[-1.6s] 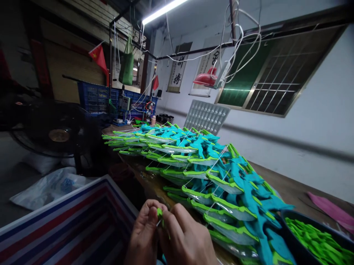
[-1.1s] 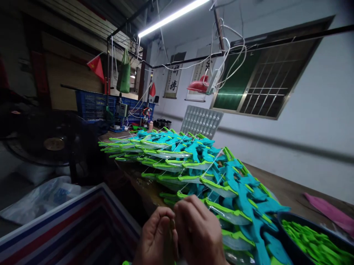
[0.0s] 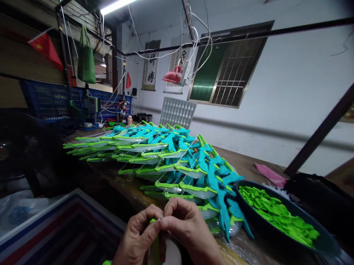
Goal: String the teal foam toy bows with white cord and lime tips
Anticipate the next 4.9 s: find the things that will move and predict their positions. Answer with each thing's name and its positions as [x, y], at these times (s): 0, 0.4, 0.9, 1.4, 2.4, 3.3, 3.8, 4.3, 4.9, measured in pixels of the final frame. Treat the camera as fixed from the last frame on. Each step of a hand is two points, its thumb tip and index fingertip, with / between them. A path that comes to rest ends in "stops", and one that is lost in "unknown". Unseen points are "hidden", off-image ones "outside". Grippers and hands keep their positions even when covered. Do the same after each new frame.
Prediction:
teal and lime toy bow: [155, 249] [152, 250] [156, 251] [155, 260] [161, 264] [182, 174] [188, 149] stops
left hand: [161, 218]/[159, 224] [159, 215]/[158, 224] [166, 216]/[163, 227] [165, 222]/[163, 234] [167, 223]/[167, 235] unknown
right hand: [157, 223]/[168, 222] [160, 219]/[164, 225] [170, 219]/[170, 229] [170, 222]/[170, 232] [172, 225]/[169, 232] unknown

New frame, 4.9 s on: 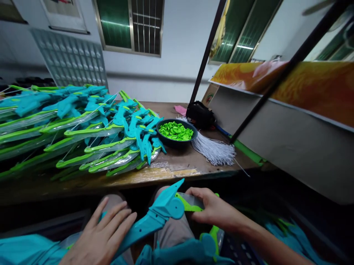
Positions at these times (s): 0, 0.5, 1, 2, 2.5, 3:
teal and lime toy bow: [124, 239] [120, 180] hidden hidden [155, 159] [151, 164]
small lime plastic tip: hidden hidden hidden hidden [176, 162] [164, 165]
right hand: [193, 216]/[187, 207] [193, 151]/[192, 158] [167, 138]/[168, 137] unknown

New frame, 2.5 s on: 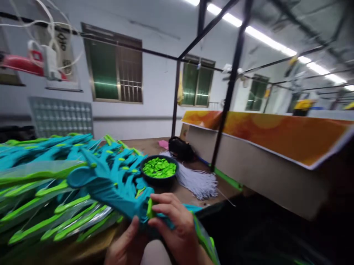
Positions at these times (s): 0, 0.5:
teal and lime toy bow: [133, 208] [127, 215]
small lime plastic tip: [150, 208] [139, 214]
left hand: [129, 220]/[140, 216] [130, 222]/[137, 203]
right hand: [146, 221]/[148, 214] [142, 223]/[141, 222]

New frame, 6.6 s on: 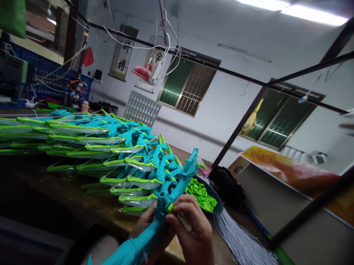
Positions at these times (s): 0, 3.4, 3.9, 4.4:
small lime plastic tip: [170, 208] hidden hidden outside
right hand: [171, 213]/[174, 209] outside outside outside

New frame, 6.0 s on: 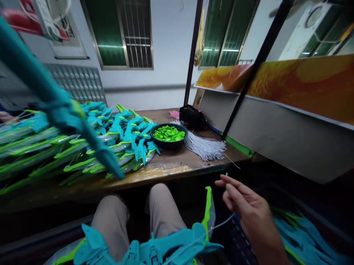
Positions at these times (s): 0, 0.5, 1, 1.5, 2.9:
teal and lime toy bow: hidden hidden [120, 216] [152, 227] [160, 230]
white cord: [224, 222] [200, 242] [173, 247] [173, 234] hidden
right hand: [226, 183]/[221, 176] [197, 203]/[193, 197] [173, 217]/[166, 206] [189, 207]/[180, 196] [198, 188]/[196, 191]

